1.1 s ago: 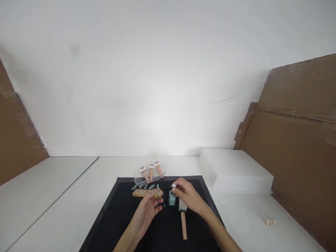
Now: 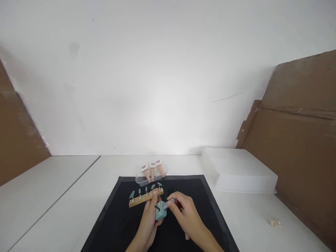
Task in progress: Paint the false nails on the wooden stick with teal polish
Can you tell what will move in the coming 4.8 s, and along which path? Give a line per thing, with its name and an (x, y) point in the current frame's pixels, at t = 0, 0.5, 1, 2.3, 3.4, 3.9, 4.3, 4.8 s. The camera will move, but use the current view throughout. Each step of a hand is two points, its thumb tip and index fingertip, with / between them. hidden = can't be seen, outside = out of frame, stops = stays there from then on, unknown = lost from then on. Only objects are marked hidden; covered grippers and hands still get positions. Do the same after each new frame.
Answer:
teal nail polish bottle with silver cap: (162, 209) (164, 208) (164, 206) (169, 205) stops
left hand: (159, 190)/(161, 192) (158, 190)/(161, 192) (157, 192)/(160, 195) (153, 186)/(155, 186) (156, 188)/(159, 188) (158, 187)/(159, 188) (158, 188)/(159, 188) (159, 188)/(160, 191)
right hand: (169, 201)/(166, 203) (175, 200)/(171, 202) (163, 213)/(169, 204) (171, 206)/(170, 198) (176, 204)/(168, 194) (176, 204)/(169, 192) stops

